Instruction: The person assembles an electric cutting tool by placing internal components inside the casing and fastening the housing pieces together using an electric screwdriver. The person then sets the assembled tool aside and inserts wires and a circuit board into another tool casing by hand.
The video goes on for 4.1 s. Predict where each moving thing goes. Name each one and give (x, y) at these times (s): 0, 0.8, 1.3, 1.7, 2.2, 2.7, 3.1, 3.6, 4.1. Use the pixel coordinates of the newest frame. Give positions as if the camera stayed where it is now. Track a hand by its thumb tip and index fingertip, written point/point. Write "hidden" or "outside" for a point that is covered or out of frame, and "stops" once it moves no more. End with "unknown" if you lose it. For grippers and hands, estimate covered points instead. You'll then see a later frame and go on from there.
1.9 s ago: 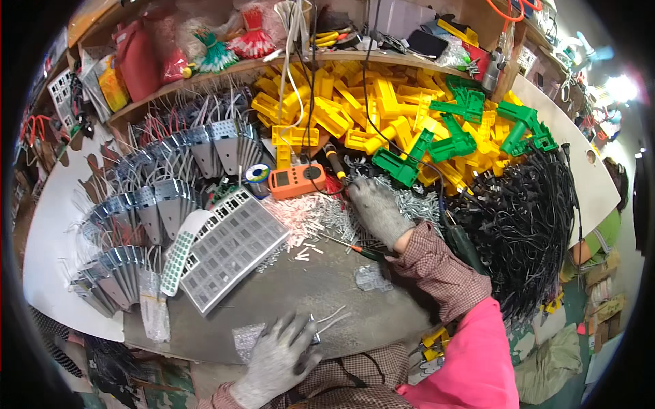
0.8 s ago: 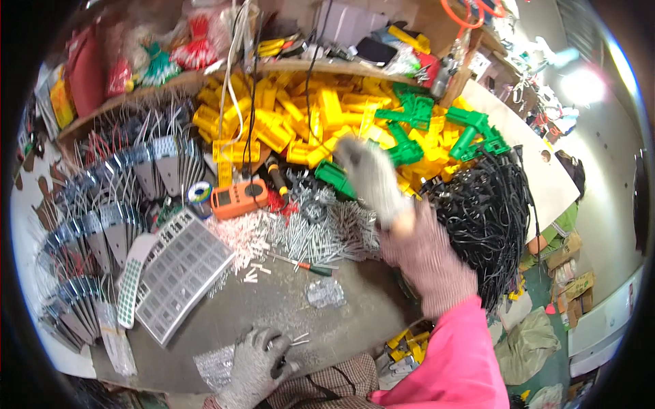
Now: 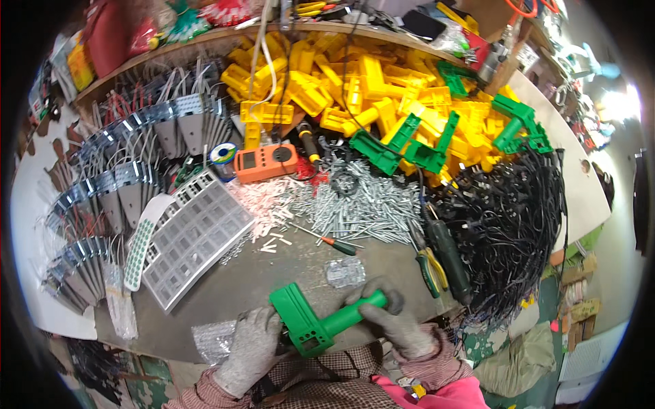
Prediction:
bubble-wrapped metal heating plate: (217, 340) (230, 348) stops
gray label sheet: (194, 238) (194, 238) (194, 238) (194, 238) (194, 238) (194, 238) (178, 214) (187, 229) (154, 190)
white strip of green stickers: (142, 242) (142, 242) (142, 242) (142, 242) (142, 242) (142, 242) (142, 242) (140, 239) (111, 191)
left hand: (292, 353)/(282, 313) (350, 227)/(344, 220) (337, 247)/(336, 235) (343, 297)/(359, 276) (343, 310)/(356, 293) (326, 250)/(330, 224) (188, 274)/(184, 260) (170, 296)/(169, 268) (155, 258)/(146, 238)
right hand: (358, 307)/(362, 295) (388, 182)/(384, 175) (375, 314)/(374, 304) (351, 341)/(341, 329) (347, 339)/(336, 328) (387, 256)/(383, 242) (223, 275)/(202, 257) (209, 299)/(204, 289) (184, 242)/(180, 237)

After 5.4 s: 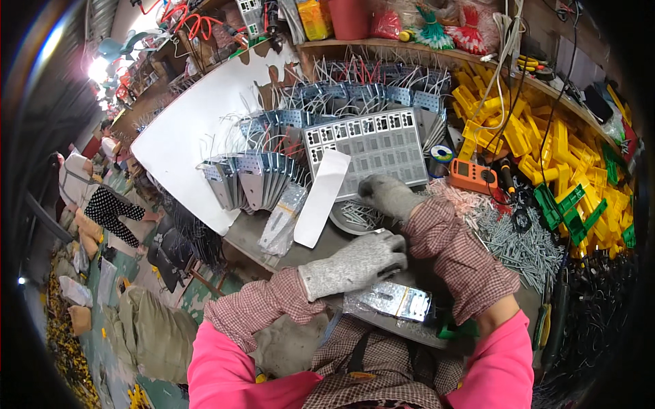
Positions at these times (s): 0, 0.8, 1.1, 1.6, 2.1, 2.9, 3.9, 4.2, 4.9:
bubble-wrapped metal heating plate: (389, 301) (389, 301) (389, 301) (389, 301) (382, 290) (375, 289) stops
green plastic casing half: (457, 329) (452, 331) (444, 334) (455, 317) (464, 313) (448, 304) stops
gray label sheet: (366, 153) (376, 166) stops
dark electric screwdriver: (558, 312) (558, 312) (558, 312) (558, 312) (558, 312) (558, 312) (543, 303) (519, 313) (519, 312)
left hand: (393, 274)/(401, 265) (480, 308)/(485, 296) (469, 321)/(479, 313) (439, 329)/(463, 308) (415, 330)/(437, 290) (417, 332)/(434, 295) (416, 328)/(429, 291) stops
right hand: (360, 197)/(359, 190) (463, 355)/(459, 339) (462, 352)/(460, 335) (471, 331)/(474, 317) (468, 339)/(478, 316) (458, 327)/(463, 300) (571, 304)/(570, 274) (552, 305)/(550, 292) (552, 303)/(547, 289)

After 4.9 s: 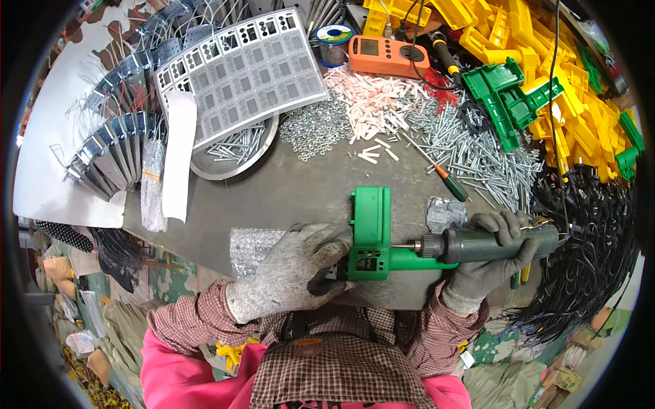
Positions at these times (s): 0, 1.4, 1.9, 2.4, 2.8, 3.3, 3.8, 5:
bubble-wrapped metal heating plate: (261, 251) (261, 243) (262, 243) (262, 243) (264, 241) stops
black plastic spacer ring: (342, 268) hidden hidden hidden hidden (353, 237) (353, 237) hidden
green plastic casing half: (377, 243) (379, 241) (379, 238) (381, 246) (385, 258) (382, 269) stops
gray label sheet: (244, 78) (244, 78) (244, 78) (244, 78) (244, 78) (210, 43) (186, 47) (224, 54)
dark electric screwdriver: (489, 244) (489, 276) (486, 274) (496, 285) hidden hidden hidden (556, 263)
left hand: (345, 289)/(348, 235) (313, 279)/(349, 265) (313, 286)/(342, 272) (323, 283)/(341, 265) (336, 218)/(355, 187) (186, 34)/(176, 8) (226, 95)/(232, 72) (453, 262)/(459, 238)
right hand: (536, 242)/(528, 219) (536, 276)/(527, 254) (535, 280)/(520, 261) (536, 298)/(533, 255) (539, 256)/(555, 228) (429, 146)/(421, 121) (270, 58)/(263, 39) (488, 275)/(481, 192)

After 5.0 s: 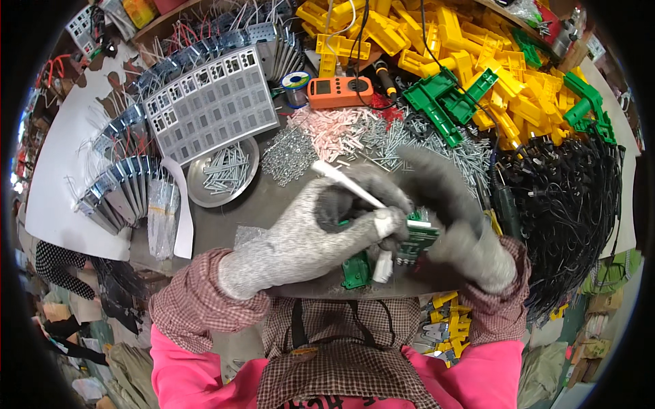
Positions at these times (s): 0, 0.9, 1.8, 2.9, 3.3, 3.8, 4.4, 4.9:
thin white sleeve tube: (350, 185) (365, 239) (388, 233) hidden hidden hidden hidden hidden
left hand: (389, 223)/(394, 208) (357, 248)/(363, 229) (352, 251)/(360, 229) (392, 214)/(383, 203) (377, 225)/(369, 215) (376, 228)/(369, 221) (340, 214)/(340, 187) (91, 180)/(94, 173)
right hand: (420, 227)/(399, 170) (391, 255)/(393, 243) (402, 234)/(404, 229) (402, 218)/(397, 185) (399, 221)/(394, 209) (409, 230)/(401, 215) (443, 204)/(440, 197) (241, 190)/(232, 177)

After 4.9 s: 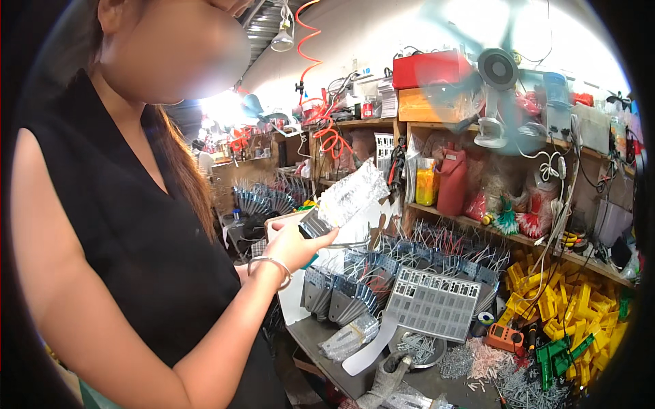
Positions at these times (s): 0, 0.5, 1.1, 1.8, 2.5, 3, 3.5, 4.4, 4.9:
teal tool with bubble-wrapped plate: (322, 218) (322, 218) (322, 218) (322, 218) (336, 180) (378, 194) (413, 223) (444, 406) outside
left hand: (351, 277)/(350, 273) (327, 217)/(314, 213) (306, 189)/(309, 194) (411, 362)/(415, 359) (292, 229)/(307, 235) (311, 250)/(339, 236) (277, 308)/(278, 304) (449, 349)/(432, 303) (473, 325)/(473, 312)
right hand: (409, 362)/(411, 351) (416, 366)/(420, 360) (416, 365)/(418, 360) (543, 382)/(545, 377) (332, 189)/(315, 199) (371, 213)/(346, 208) (420, 249)/(387, 238) outside outside

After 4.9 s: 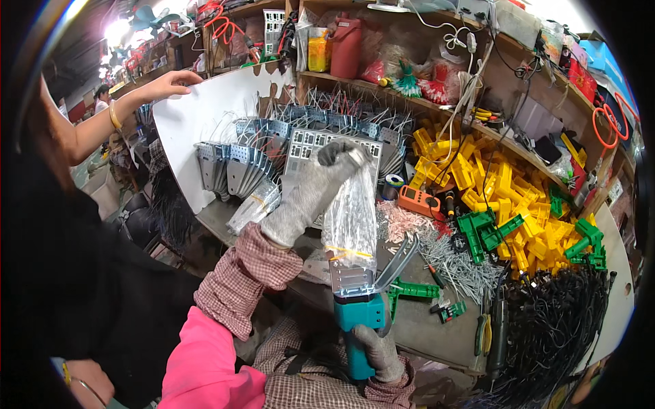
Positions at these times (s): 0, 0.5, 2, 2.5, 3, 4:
bubble-wrapped metal heating plate: (317, 268) (317, 268) (317, 268) hidden hidden (345, 272)
green plastic casing half: (409, 292) (409, 292) (409, 292) (409, 292) (409, 292) (389, 288)
teal tool with bubble-wrapped plate: (354, 271) (353, 296) (342, 272) (349, 273) (355, 272) (432, 269)
left hand: (364, 163)/(365, 153) (358, 274)/(373, 261) (296, 171)/(312, 168) (341, 246)/(336, 234) (333, 248)/(330, 238) (335, 264)/(334, 244)
right hand: (352, 330)/(366, 292) (346, 330)/(361, 298) (345, 319)/(348, 299) (342, 315)/(365, 287) (346, 321)/(363, 297) (446, 321)/(399, 320)

